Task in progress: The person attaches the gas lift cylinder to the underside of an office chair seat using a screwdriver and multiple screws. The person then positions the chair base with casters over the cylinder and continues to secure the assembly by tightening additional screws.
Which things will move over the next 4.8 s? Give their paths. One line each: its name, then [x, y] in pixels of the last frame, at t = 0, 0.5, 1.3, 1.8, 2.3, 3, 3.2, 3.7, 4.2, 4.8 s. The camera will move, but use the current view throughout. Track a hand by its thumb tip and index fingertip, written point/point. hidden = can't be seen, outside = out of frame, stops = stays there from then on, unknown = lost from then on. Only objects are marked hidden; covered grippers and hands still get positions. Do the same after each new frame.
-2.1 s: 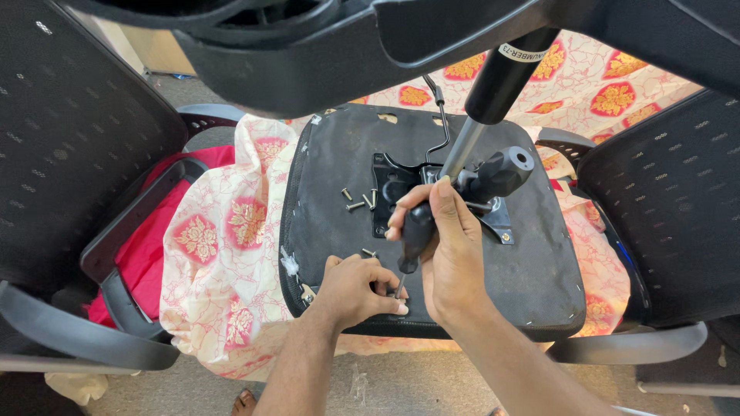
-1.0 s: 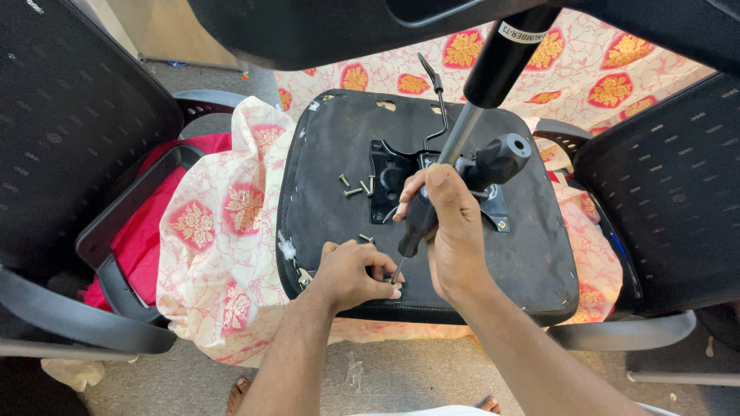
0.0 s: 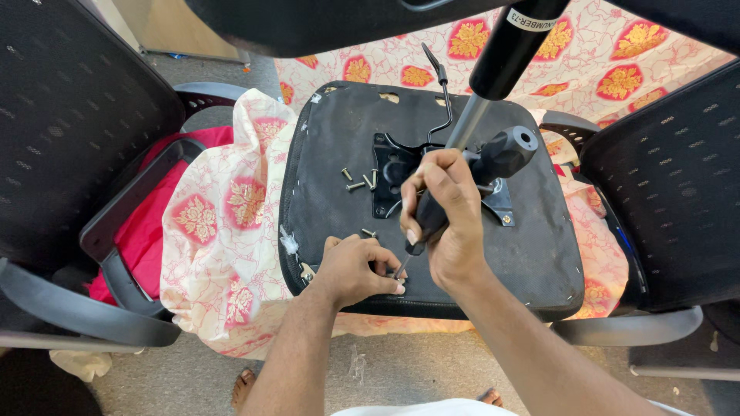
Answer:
right hand: [442, 161]/[426, 185] [458, 157]/[435, 190] [454, 162]/[429, 187] [456, 162]/[428, 183] [442, 160]/[419, 186] [449, 154]/[419, 202] [433, 168]/[420, 188] [455, 162]/[431, 176] [454, 167]/[429, 187] [452, 164]/[434, 178]

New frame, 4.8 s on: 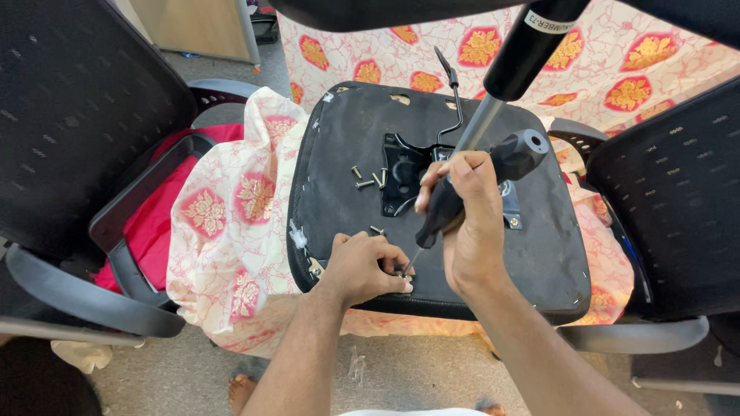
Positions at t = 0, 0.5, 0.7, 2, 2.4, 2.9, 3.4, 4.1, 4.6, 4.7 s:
right hand: [470, 164]/[450, 177] [461, 163]/[439, 183] [464, 157]/[436, 190] [457, 156]/[432, 181] [480, 150]/[445, 183] [488, 151]/[447, 178] [477, 151]/[438, 185] [464, 167]/[443, 180] [470, 164]/[446, 177] [460, 165]/[446, 174]

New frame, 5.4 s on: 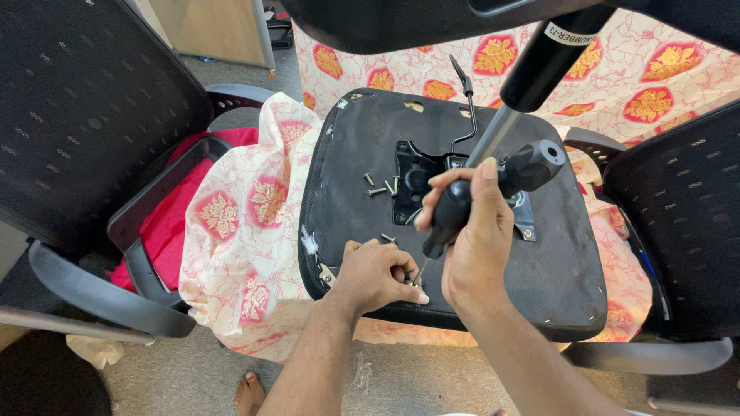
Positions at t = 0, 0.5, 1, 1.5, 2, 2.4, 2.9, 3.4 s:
right hand: [493, 170]/[452, 192] [493, 177]/[452, 193] [473, 173]/[456, 184] [481, 173]/[461, 186] [473, 165]/[455, 180] [474, 164]/[443, 201] [492, 149]/[441, 184] [479, 154]/[441, 191]

